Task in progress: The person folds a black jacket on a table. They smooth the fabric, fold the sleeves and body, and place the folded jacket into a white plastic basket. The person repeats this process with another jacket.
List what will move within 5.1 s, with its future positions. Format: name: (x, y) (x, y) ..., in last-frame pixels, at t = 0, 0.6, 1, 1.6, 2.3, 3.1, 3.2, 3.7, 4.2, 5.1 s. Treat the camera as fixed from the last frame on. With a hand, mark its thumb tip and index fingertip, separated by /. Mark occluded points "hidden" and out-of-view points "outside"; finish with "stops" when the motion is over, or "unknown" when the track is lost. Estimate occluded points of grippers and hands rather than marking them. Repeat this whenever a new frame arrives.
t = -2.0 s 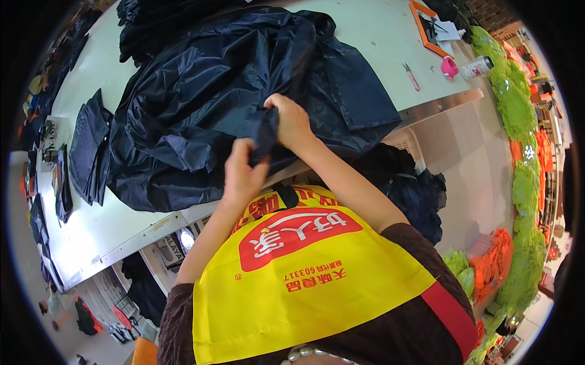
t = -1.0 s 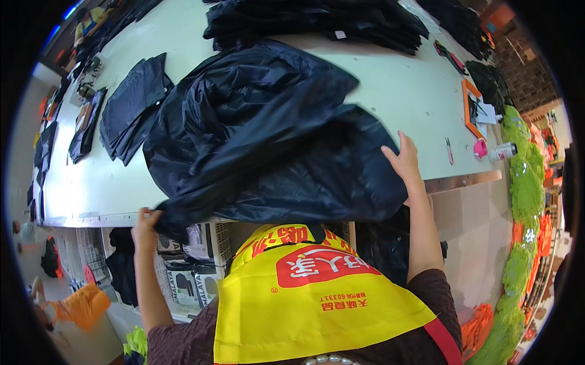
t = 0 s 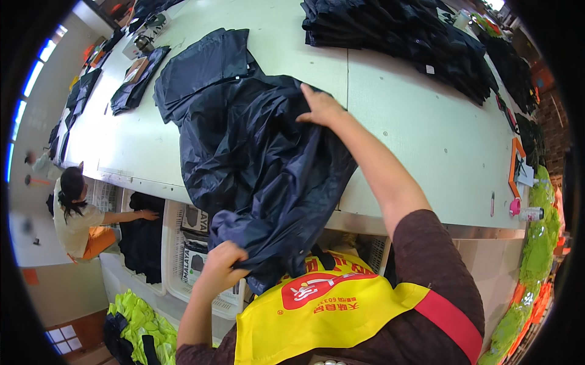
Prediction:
black rain jacket: (265, 169) (312, 194) (360, 149) (387, 142) (357, 138) (373, 142) (373, 141) (378, 146) stops
left hand: (245, 266)/(240, 259) (43, 160)/(42, 154) (213, 31)/(207, 29) (250, 136)/(230, 119) (184, 149)/(185, 150) (391, 169)/(383, 162) (408, 173)/(397, 161) (411, 190)/(409, 179) (427, 174)/(421, 185) (426, 169)/(424, 180)
right hand: (301, 115)/(307, 92) (538, 137)/(521, 134) (485, 81)/(475, 81) (474, 183)/(481, 188) (452, 135)/(439, 131) (429, 164)/(428, 166) (430, 165)/(431, 169) (413, 183)/(419, 178) (422, 185)/(426, 181) (430, 198)/(431, 197)

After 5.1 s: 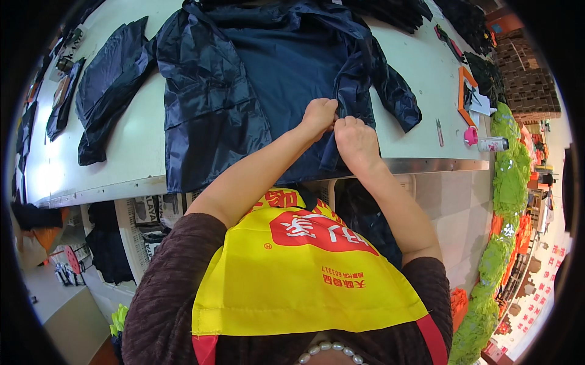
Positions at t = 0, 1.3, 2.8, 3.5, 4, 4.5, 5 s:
black rain jacket: (272, 89) (264, 91) (255, 93) (265, 99) (265, 100) (261, 101) (265, 95)
left hand: (335, 100)/(337, 113) (324, 93)/(320, 106) (277, 121)/(283, 127) (287, 125)/(289, 127) (289, 132)/(291, 134) (287, 130)/(288, 136) (284, 130)/(281, 135)
right hand: (342, 129)/(344, 128) (332, 124)/(329, 124) (281, 121)/(283, 115) (301, 130)/(305, 126) (298, 130)/(304, 126) (307, 127)/(303, 141) (301, 129)/(300, 126)

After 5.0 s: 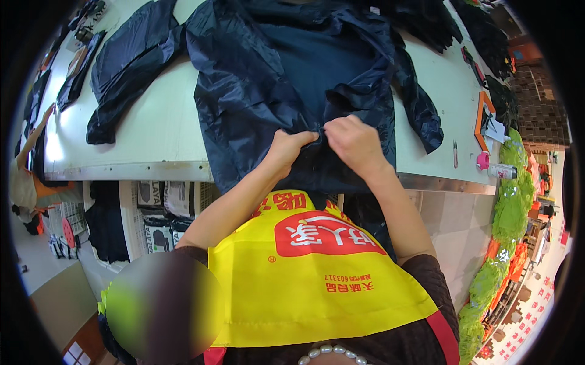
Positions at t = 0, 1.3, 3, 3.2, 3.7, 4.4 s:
black rain jacket: (300, 96) (269, 93) (264, 105) (255, 102) (255, 103) (262, 105)
left hand: (315, 134)/(309, 138) (215, 116)/(210, 113) (182, 119)/(179, 123) (184, 119)/(181, 123) (189, 118)/(180, 124) (181, 117)/(172, 123)
right hand: (332, 135)/(332, 132) (361, 80)/(360, 68) (294, 142)/(295, 141) (245, 118)/(247, 118) (227, 119)/(237, 114) (301, 94)/(307, 94)

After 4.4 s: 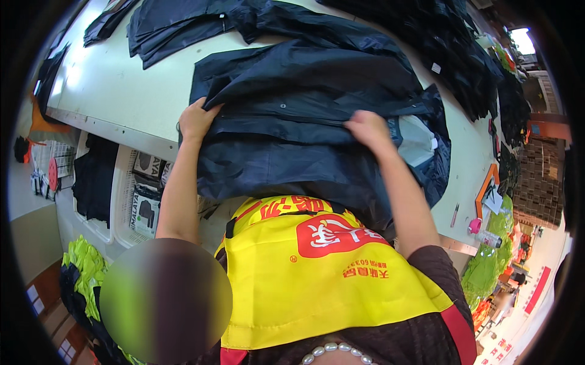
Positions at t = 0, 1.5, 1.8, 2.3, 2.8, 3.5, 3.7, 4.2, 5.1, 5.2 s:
black rain jacket: (311, 123) (337, 121) (329, 121) (314, 118) (307, 109) (293, 93) (293, 94) (285, 97) stops
left hand: (222, 102)/(209, 104) (364, 121)/(361, 117) (362, 122)/(351, 111) (337, 91)/(327, 87) (228, 67)/(219, 77) (243, 74)/(241, 64) (212, 95)/(210, 87) (194, 100)/(192, 103) stops
right hand: (350, 125)/(354, 127) (412, 136)/(413, 134) (412, 137)/(415, 138) (416, 135)/(423, 132) (344, 131)/(358, 109) (324, 113)/(331, 95) (286, 105)/(289, 99) (292, 107)/(295, 103) (293, 108)/(300, 103) (292, 107)/(300, 103)

